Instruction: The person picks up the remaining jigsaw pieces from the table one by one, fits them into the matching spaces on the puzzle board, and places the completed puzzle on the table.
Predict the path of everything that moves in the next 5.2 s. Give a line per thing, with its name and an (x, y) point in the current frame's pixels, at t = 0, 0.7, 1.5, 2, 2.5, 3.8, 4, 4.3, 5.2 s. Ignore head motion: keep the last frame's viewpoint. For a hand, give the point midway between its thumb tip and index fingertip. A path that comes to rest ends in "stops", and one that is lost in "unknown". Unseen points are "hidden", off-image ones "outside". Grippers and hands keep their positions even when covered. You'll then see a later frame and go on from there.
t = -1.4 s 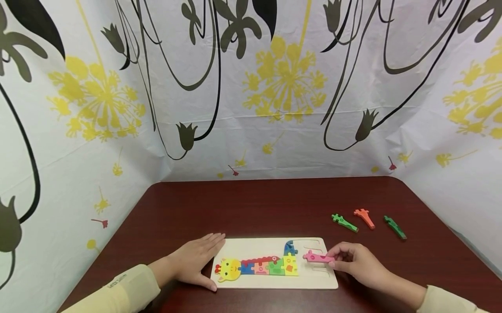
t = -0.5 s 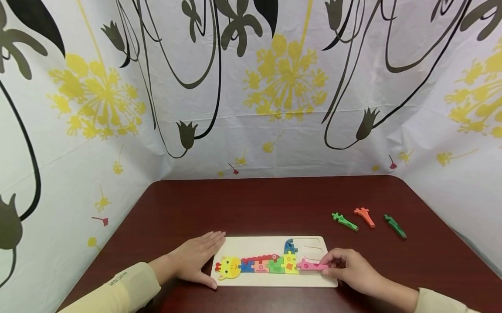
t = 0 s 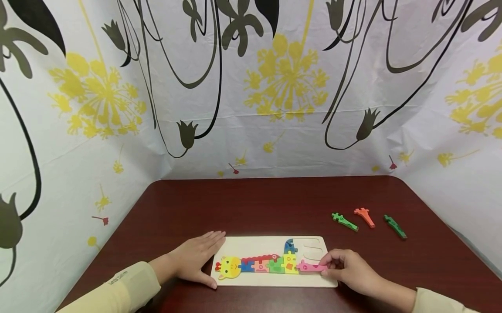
right hand: (325, 271) (325, 272) (323, 273) (323, 274) (323, 274) (327, 253) (331, 244) (339, 234) (356, 223)

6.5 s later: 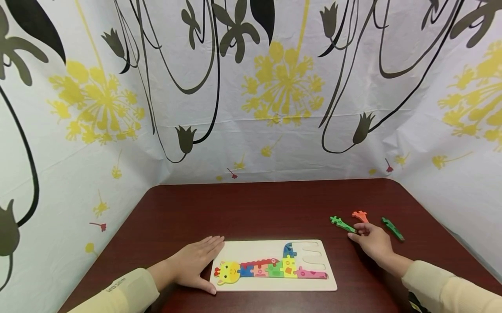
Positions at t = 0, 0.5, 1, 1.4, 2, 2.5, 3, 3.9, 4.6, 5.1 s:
light green giraffe leg puzzle piece: (342, 224) (342, 224) (342, 225) (342, 225) (343, 223) (341, 221) (337, 217) (332, 216) (322, 229) (316, 239)
right hand: (357, 232) (357, 232) (358, 231) (358, 232) (358, 230) (356, 228) (352, 224) (347, 221) (337, 235) (332, 245)

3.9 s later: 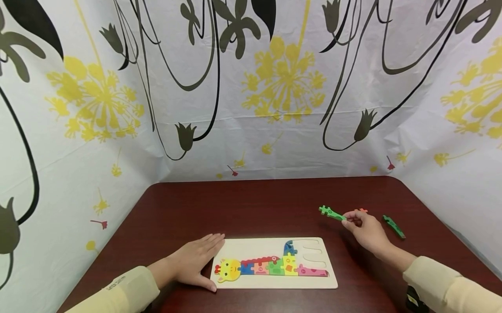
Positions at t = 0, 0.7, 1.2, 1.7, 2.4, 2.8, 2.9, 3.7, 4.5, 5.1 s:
light green giraffe leg puzzle piece: (333, 214) (323, 227) (316, 238) (313, 246) (310, 254) (308, 258) (308, 258) (309, 261) stops
right hand: (348, 219) (338, 233) (333, 243) (328, 250) (326, 258) (324, 261) (324, 262) (323, 263) stops

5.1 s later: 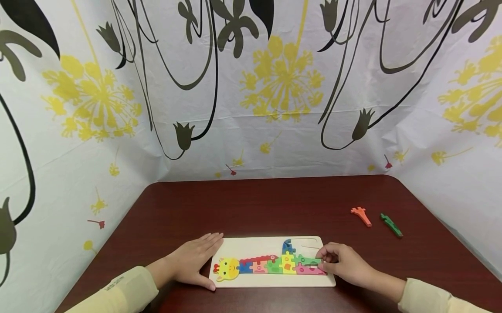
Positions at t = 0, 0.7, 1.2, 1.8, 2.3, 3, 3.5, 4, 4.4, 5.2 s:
right hand: (322, 264) (322, 264) (321, 264) (321, 262) (325, 249) (346, 224) (367, 216) (374, 221) stops

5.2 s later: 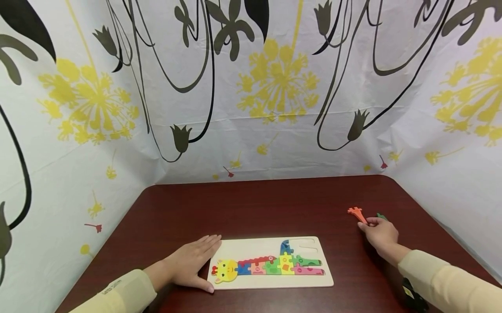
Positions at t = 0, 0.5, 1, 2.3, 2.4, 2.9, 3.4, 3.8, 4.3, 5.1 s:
orange giraffe leg puzzle piece: (359, 216) (359, 216) (359, 216) (352, 214) (349, 213) (338, 212) (328, 218) (320, 223) (314, 230) (306, 240)
right hand: (369, 222) (368, 222) (369, 223) (364, 219) (361, 218) (350, 216) (340, 221) (333, 226) (326, 232) (317, 242)

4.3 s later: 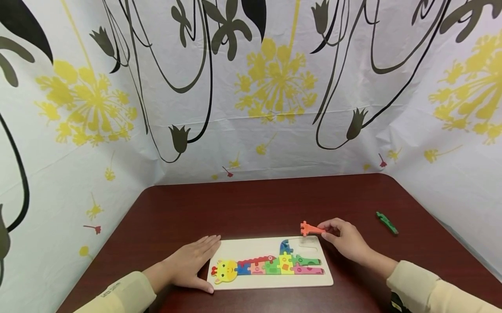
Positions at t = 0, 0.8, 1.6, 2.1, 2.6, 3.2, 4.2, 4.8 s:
orange giraffe leg puzzle piece: (313, 230) (305, 240) (304, 246) stops
right hand: (325, 231) (316, 241) (315, 247) stops

